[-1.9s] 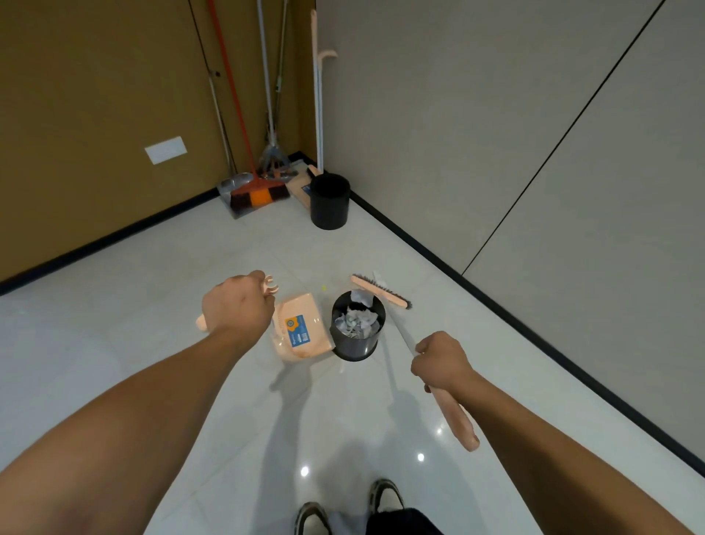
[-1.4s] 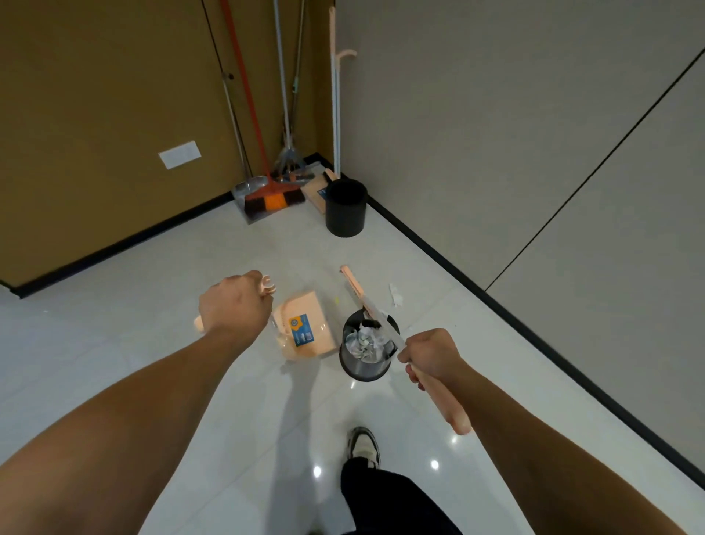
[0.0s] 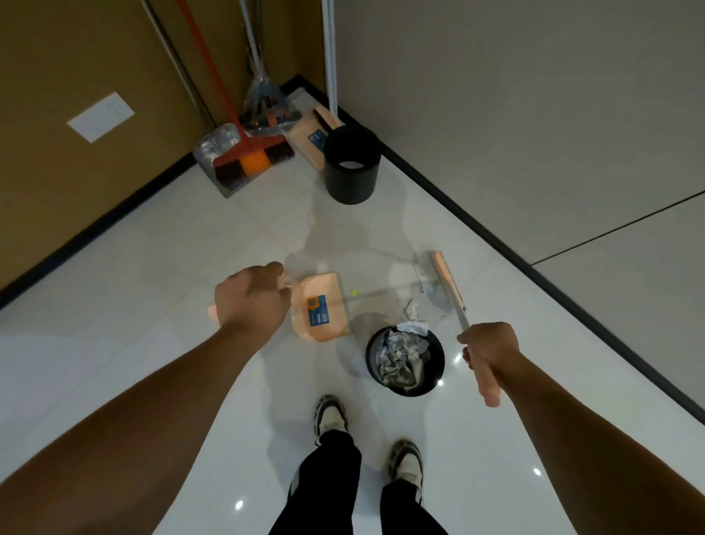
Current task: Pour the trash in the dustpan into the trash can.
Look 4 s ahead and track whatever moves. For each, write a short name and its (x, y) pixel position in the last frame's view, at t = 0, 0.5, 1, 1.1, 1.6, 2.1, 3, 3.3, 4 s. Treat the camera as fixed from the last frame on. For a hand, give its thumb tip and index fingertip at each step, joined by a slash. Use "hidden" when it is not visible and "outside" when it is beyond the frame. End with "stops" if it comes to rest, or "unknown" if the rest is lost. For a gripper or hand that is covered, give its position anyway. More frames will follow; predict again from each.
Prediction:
peach broom with gray pole: (459, 310) (372, 315) (404, 302) (395, 304) (372, 308) (519, 314) (665, 496) (671, 448) outside
peach long-handled dustpan: (315, 307) (303, 296) (305, 299) (307, 301) (310, 310) (377, 398) outside outside outside
left hand: (280, 284)/(272, 287) (267, 259)/(258, 261) (270, 269)/(262, 270) (272, 266)/(265, 266) (255, 291)/(248, 295) (300, 459)/(293, 476) outside outside outside
right hand: (463, 344)/(464, 348) (405, 345)/(406, 348) (413, 342)/(413, 342) (404, 341)/(404, 342) (402, 351)/(405, 349) (533, 342)/(536, 341) outside outside outside

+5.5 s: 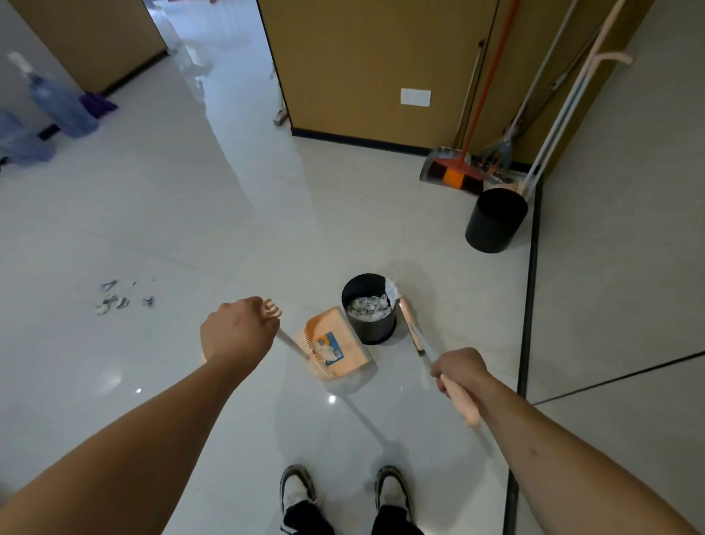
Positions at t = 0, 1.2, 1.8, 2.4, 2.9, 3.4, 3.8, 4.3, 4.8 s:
peach broom with gray pole: (424, 344) (378, 292) (153, 276) (74, 234) (43, 204) (41, 242) (20, 239) (39, 230) outside
peach long-handled dustpan: (327, 345) (291, 335) (71, 307) outside outside outside outside outside outside
crumpled paper scraps: (115, 300) (115, 300) (115, 300) (115, 300) (115, 300) (106, 329) (112, 349) (113, 361) (106, 361)
left hand: (266, 316)/(255, 329) (226, 307)/(220, 317) outside outside outside outside outside outside outside
right hand: (440, 377)/(440, 378) (399, 337)/(398, 329) (185, 293)/(182, 290) (94, 243)/(92, 241) (59, 209)/(57, 206) (65, 231)/(74, 235) (46, 227)/(49, 232) (60, 232)/(52, 227) (16, 245)/(25, 249)

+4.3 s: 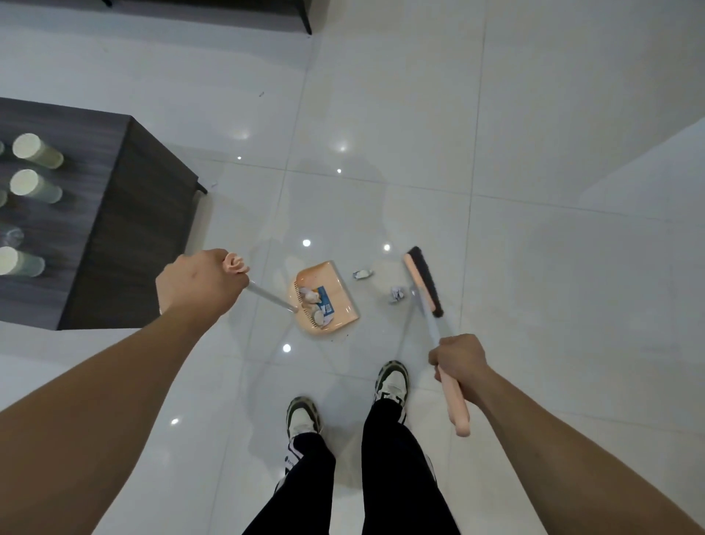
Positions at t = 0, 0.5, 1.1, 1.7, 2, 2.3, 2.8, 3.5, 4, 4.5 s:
peach broom with gray pole: (431, 319) (351, 326) (339, 373) (257, 345) (299, 318) (278, 327) (280, 192) (200, 37) (177, 30) (218, 62)
peach long-handled dustpan: (319, 298) (298, 309) (207, 384) (168, 390) (182, 352) (209, 333) (187, 198) (134, 86) (140, 88) (166, 93)
crumpled paper scraps: (316, 309) (312, 303) (256, 354) (245, 351) (245, 333) (244, 325) (228, 228) (202, 164) (189, 167) (206, 162)
left hand: (234, 271)/(221, 284) (208, 291)/(196, 307) (101, 383)/(81, 402) (67, 392)/(61, 410) (98, 361)/(99, 376) (102, 350)/(101, 368) (89, 203)/(89, 224) (63, 90)/(71, 108) (91, 126)/(101, 140) (120, 133)/(127, 140)
right hand: (435, 367)/(441, 358) (381, 365)/(384, 342) (343, 419)/(348, 410) (274, 397)/(295, 363) (322, 358)/(321, 351) (323, 352)/(325, 337) (310, 238)/(310, 226) (239, 64)/(230, 32) (215, 26)/(213, 26) (252, 19)/(246, 36)

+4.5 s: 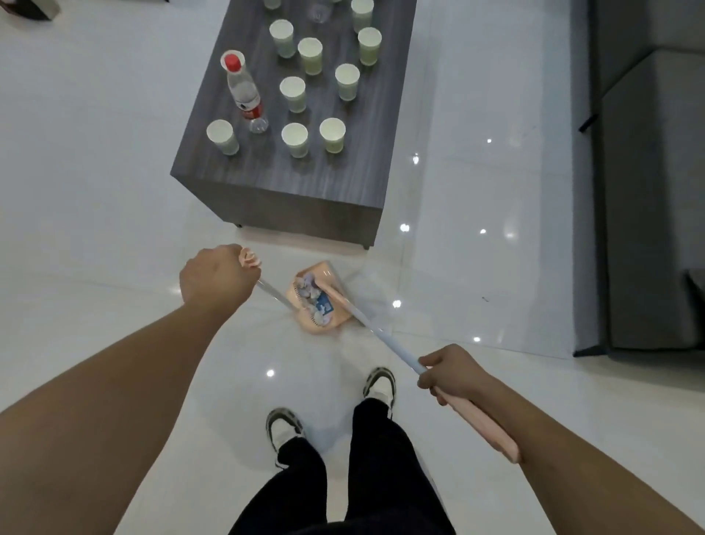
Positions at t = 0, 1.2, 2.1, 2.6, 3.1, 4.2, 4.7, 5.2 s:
peach broom with gray pole: (383, 336) (107, 336) outside outside outside outside outside outside
peach long-handled dustpan: (315, 298) outside outside outside outside outside outside outside
crumpled paper scraps: (313, 299) outside outside outside outside outside hidden hidden
left hand: (246, 268)/(239, 275) outside unknown
right hand: (424, 388)/(423, 366) (115, 358)/(130, 352) outside outside outside unknown

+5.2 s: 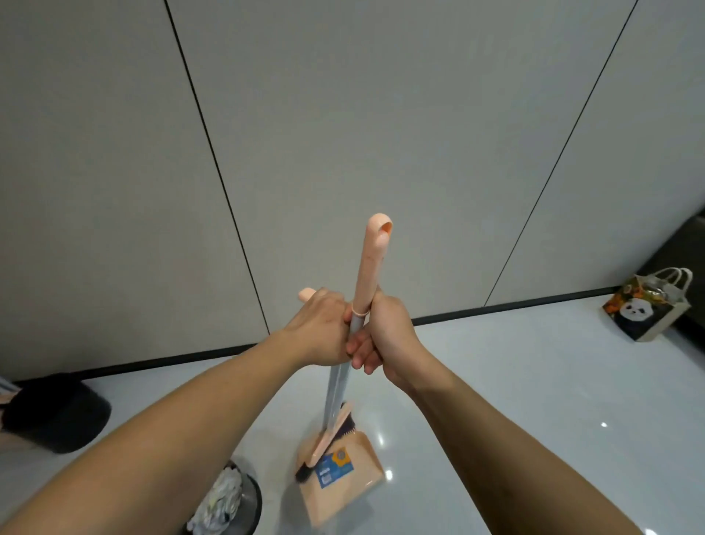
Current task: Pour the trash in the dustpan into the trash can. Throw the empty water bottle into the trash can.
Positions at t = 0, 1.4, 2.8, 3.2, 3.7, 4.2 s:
peach broom with gray pole: (352, 336) (337, 274) stops
peach long-handled dustpan: (336, 463) (337, 363) stops
left hand: (353, 336)/(339, 335) (312, 252)/(315, 252) outside outside outside outside
right hand: (373, 289)/(347, 326) (344, 223)/(341, 233) outside outside outside outside

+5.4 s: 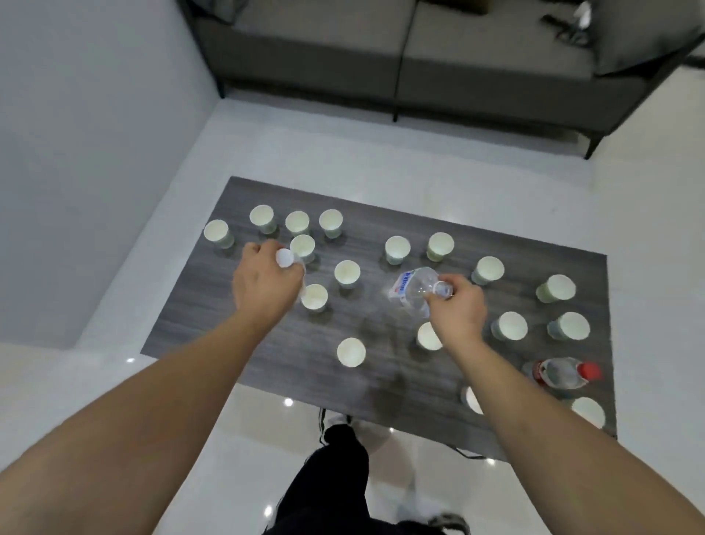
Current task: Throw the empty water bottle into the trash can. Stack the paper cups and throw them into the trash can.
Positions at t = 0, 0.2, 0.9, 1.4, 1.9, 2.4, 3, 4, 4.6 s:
small clear bottle with white cap: (293, 268) (459, 277) hidden hidden hidden outside outside hidden hidden
large clear bottle with blue label: (416, 289) (555, 307) hidden hidden hidden outside outside hidden hidden
left hand: (294, 262)/(286, 258) (478, 260)/(466, 252) unknown
right hand: (432, 293)/(436, 276) (612, 327)/(619, 307) unknown

